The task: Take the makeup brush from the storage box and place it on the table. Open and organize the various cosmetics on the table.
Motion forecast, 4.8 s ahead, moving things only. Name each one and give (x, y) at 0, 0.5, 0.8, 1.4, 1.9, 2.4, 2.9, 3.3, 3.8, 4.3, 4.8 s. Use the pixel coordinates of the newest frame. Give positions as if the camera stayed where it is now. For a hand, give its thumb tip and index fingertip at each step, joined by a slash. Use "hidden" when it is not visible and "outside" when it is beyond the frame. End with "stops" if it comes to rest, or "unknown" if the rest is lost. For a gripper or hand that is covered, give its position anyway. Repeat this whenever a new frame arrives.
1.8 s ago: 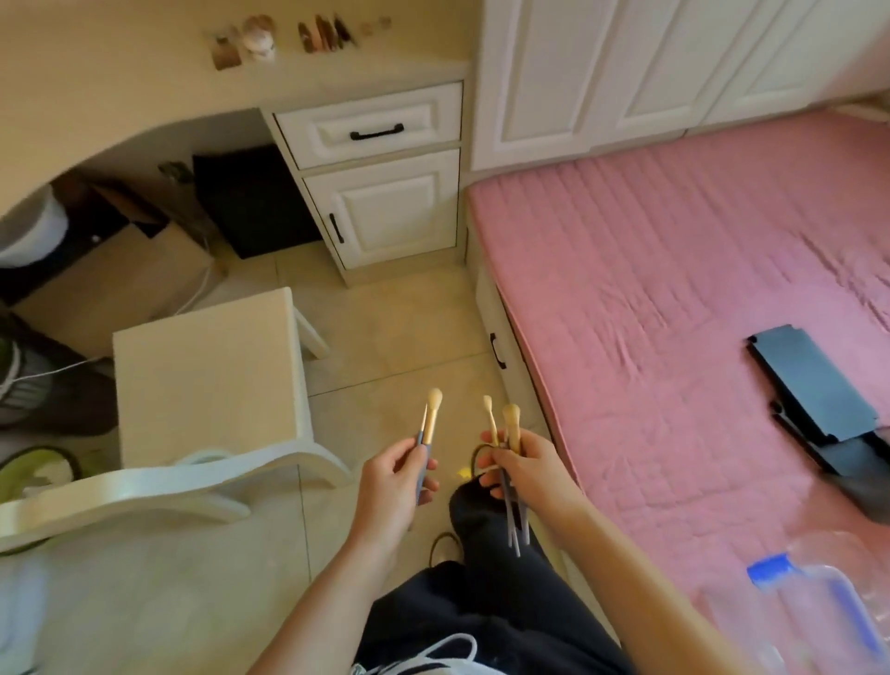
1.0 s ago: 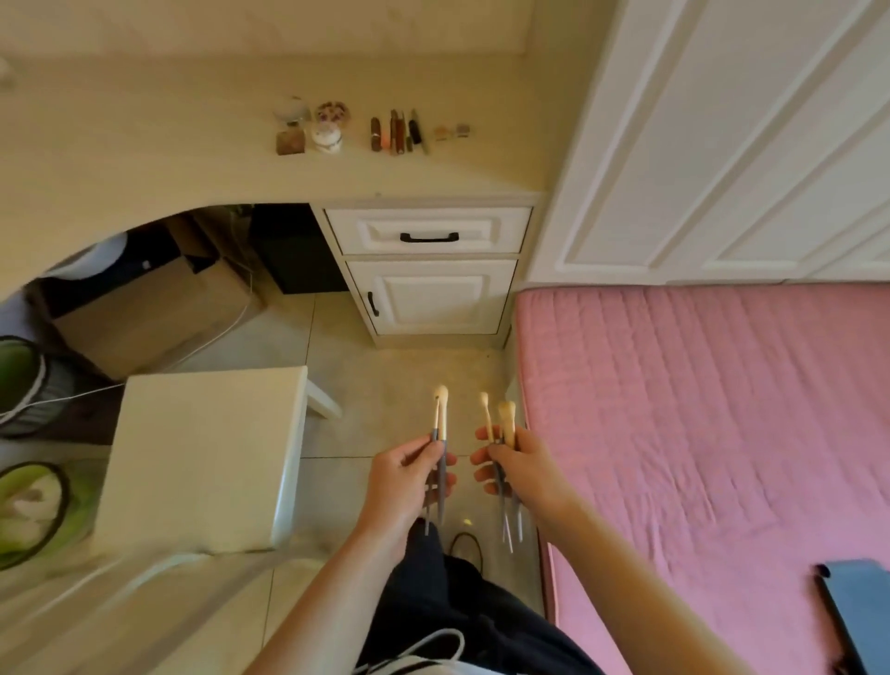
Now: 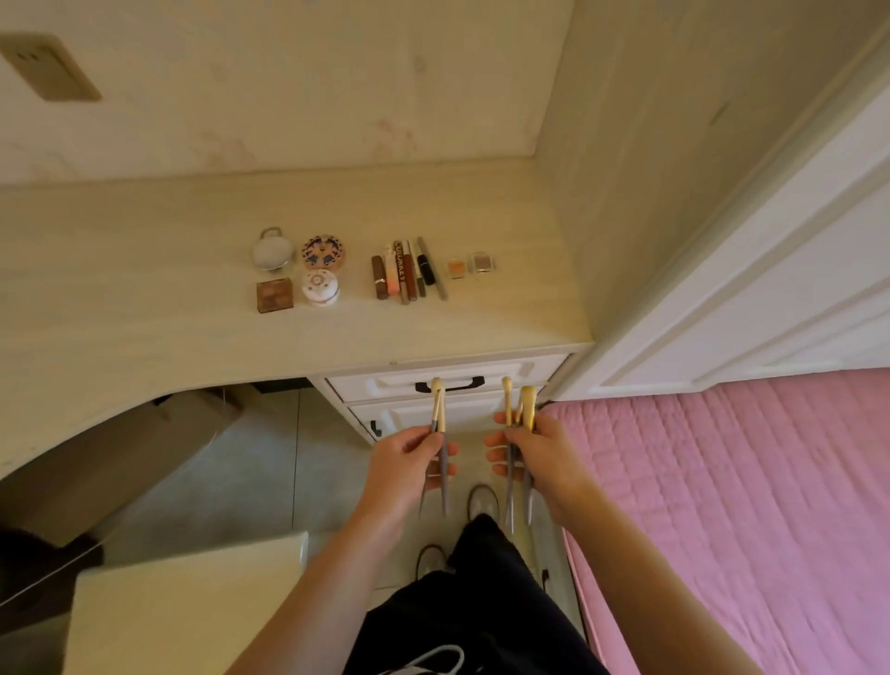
small bunch of grey-handled makeup brushes: (439, 444) (483, 317) (498, 293) (517, 283) (518, 274) stops
larger bunch of grey-handled makeup brushes: (519, 452) (534, 321) (542, 285) (545, 278) (540, 277) (537, 281) (535, 276) (525, 266) stops
left hand: (438, 436)/(450, 434) (481, 306)/(490, 307) (494, 279)/(502, 283) (516, 270)/(520, 275) (514, 262)/(519, 267) (500, 264)/(504, 263) (490, 262)/(492, 258) (436, 261)/(436, 261) (335, 276)/(326, 259) (252, 259)/(249, 245) (255, 256)/(251, 260)
right hand: (510, 431)/(495, 422) (526, 307)/(513, 303) (537, 272)/(524, 269) (540, 272)/(532, 268) (533, 261)/(530, 264) (542, 264)/(542, 262) (548, 269)/(547, 264) (516, 255)/(512, 242) (413, 246)/(409, 235) (305, 242)/(310, 234) (275, 253)/(293, 236)

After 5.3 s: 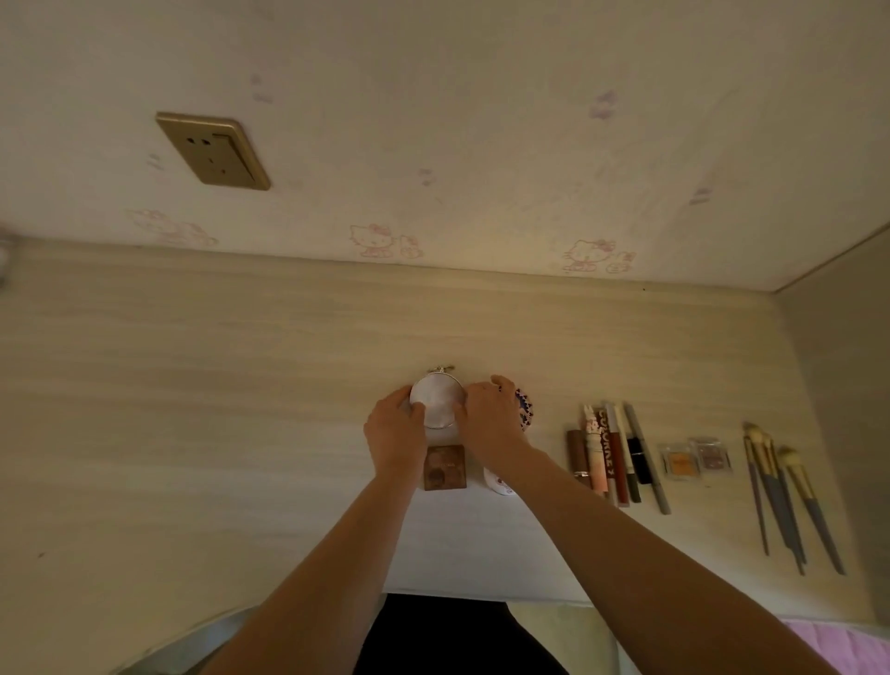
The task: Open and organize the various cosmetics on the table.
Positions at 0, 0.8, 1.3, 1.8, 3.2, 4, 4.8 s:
round silver compact with ring: (438, 399) (442, 408) (406, 447) (293, 430) (281, 386) (234, 463) (242, 455)
left hand: (414, 405)/(420, 391) (425, 419)/(418, 394) (418, 485)/(386, 431) (292, 470)/(287, 402) (285, 423)/(279, 360) (235, 502)/(230, 436) (247, 489)/(238, 432)
right hand: (456, 401)/(464, 409) (474, 402)/(462, 378) (444, 433)/(429, 422) (303, 416)/(310, 400) (283, 418)/(263, 359) (238, 495)/(219, 418) (240, 483)/(224, 421)

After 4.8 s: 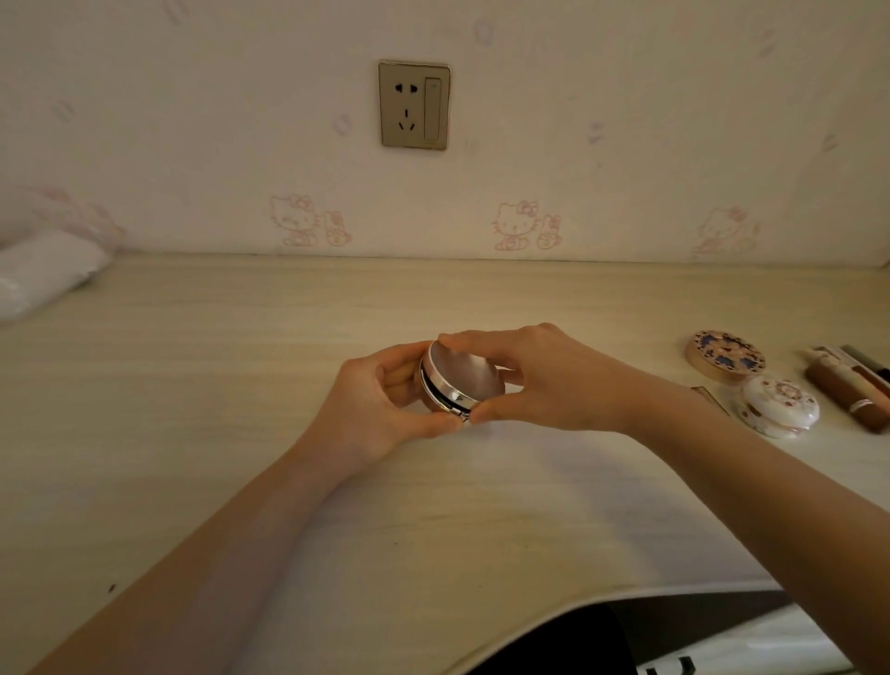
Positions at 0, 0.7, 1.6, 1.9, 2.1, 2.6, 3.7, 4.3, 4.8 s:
round silver compact with ring: (459, 380) (451, 376) (456, 426) (456, 424) (455, 423) (457, 413) (447, 395) (432, 317) (426, 292)
left hand: (462, 437)/(449, 352) (461, 432)/(449, 344) (466, 484)/(460, 359) (453, 465)/(442, 356) (450, 462)/(435, 351) (453, 457)/(423, 352) (443, 425)/(426, 386) (427, 338)/(412, 313) (414, 311)/(408, 291)
right hand: (463, 417)/(436, 332) (475, 356)/(439, 324) (480, 422)/(445, 389) (477, 419)/(447, 387) (475, 406)/(443, 377) (469, 351)/(443, 351) (473, 430)/(473, 377) (444, 329)/(445, 311) (435, 306)/(440, 292)

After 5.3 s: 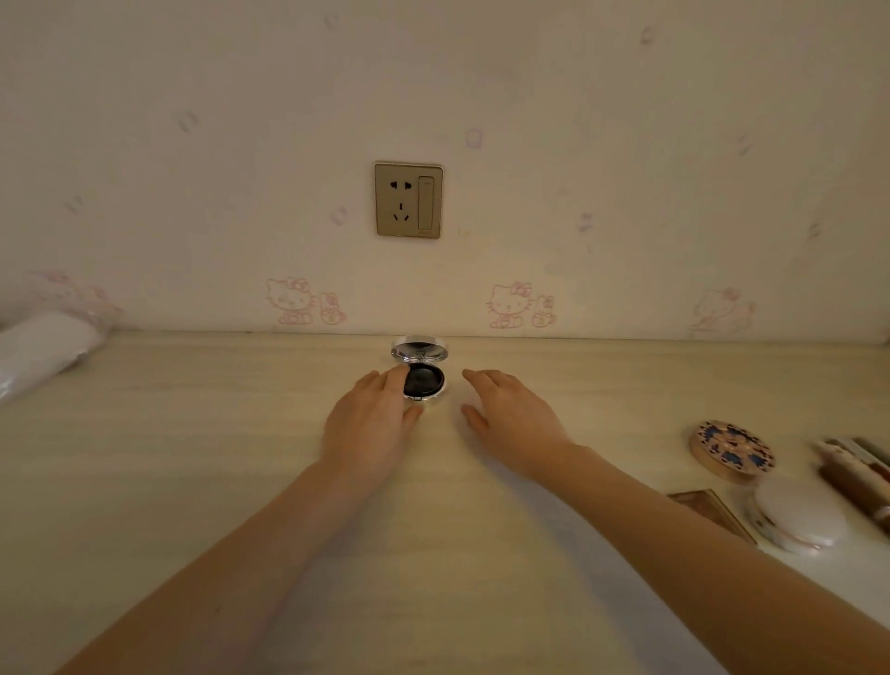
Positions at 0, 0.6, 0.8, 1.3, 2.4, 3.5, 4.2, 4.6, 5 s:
rose-gold compact with blue pattern: (733, 451) (733, 451) (733, 451) (729, 444) (675, 415) (502, 454) (501, 457) (513, 474) (513, 494)
left hand: (418, 400)/(406, 366) (647, 444)/(632, 421) (699, 439)/(678, 416) (739, 447)/(687, 452) (674, 429)/(644, 395) (477, 445)/(487, 415) (480, 460)/(486, 421) (485, 478)/(502, 442) (484, 498)/(471, 434)
right hand: (465, 398)/(464, 362) (728, 443)/(715, 411) (789, 438)/(771, 416) (757, 435)/(763, 446) (706, 411)/(699, 393) (504, 491)/(504, 425) (489, 504)/(488, 427) (509, 502)/(495, 441) (509, 494)/(506, 456)

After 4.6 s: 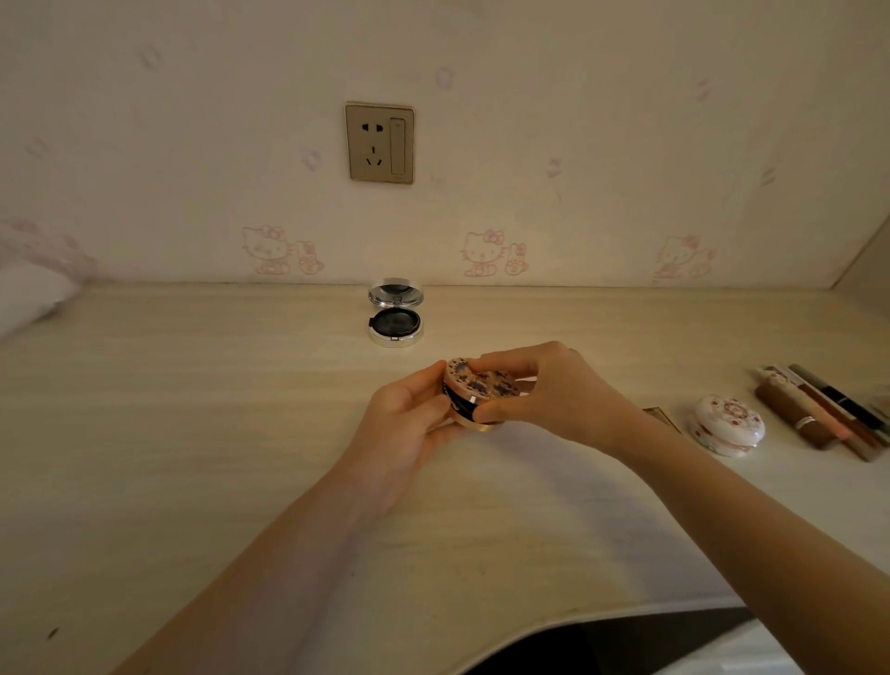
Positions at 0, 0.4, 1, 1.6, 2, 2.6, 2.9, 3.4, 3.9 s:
rose-gold compact with blue pattern: (480, 392) (481, 413) (480, 416) (480, 409) (480, 409) (481, 403) (477, 379) (469, 335) (465, 321)
left hand: (454, 396)/(469, 365) (454, 416)/(443, 361) (457, 442)/(464, 420) (464, 437)/(463, 415) (458, 434)/(459, 410) (467, 431)/(466, 391) (468, 400)/(462, 373) (447, 381)/(445, 365) (451, 365)/(441, 350)
right hand: (474, 413)/(463, 363) (477, 410)/(474, 381) (478, 397)/(469, 376) (480, 360)/(467, 374) (480, 365)/(464, 367) (495, 426)/(489, 389) (490, 397)/(482, 370) (481, 355)/(477, 340) (479, 339)/(473, 331)

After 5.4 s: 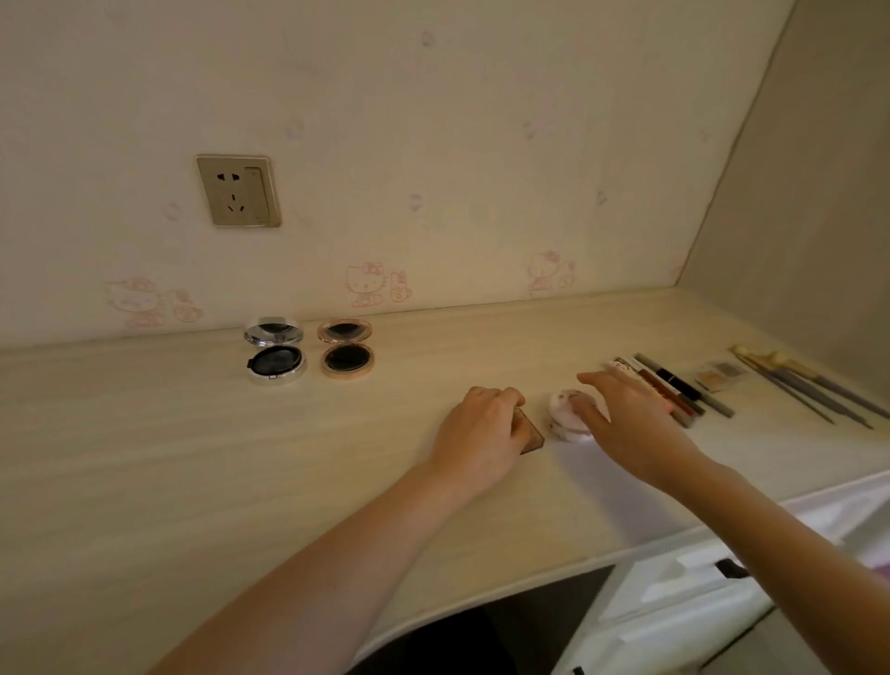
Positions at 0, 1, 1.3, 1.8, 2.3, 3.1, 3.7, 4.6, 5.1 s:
white ornate round compact: (570, 415) (581, 414) (579, 409) (510, 390) (395, 397) (345, 417) (338, 421) (335, 422) (338, 428)
left hand: (522, 412)/(520, 394) (574, 410)/(569, 385) (568, 414)/(566, 383) (523, 421)/(494, 350) (407, 415)/(388, 366) (344, 436)/(342, 399) (316, 415)/(332, 393) (324, 424)/(336, 399) (316, 411)/(346, 416)
right hand: (577, 395)/(576, 374) (586, 415)/(593, 404) (582, 417)/(592, 395) (524, 384)/(525, 361) (414, 386)/(410, 373) (344, 441)/(348, 391) (344, 452)/(339, 383) (322, 442)/(333, 380) (339, 453)/(315, 393)

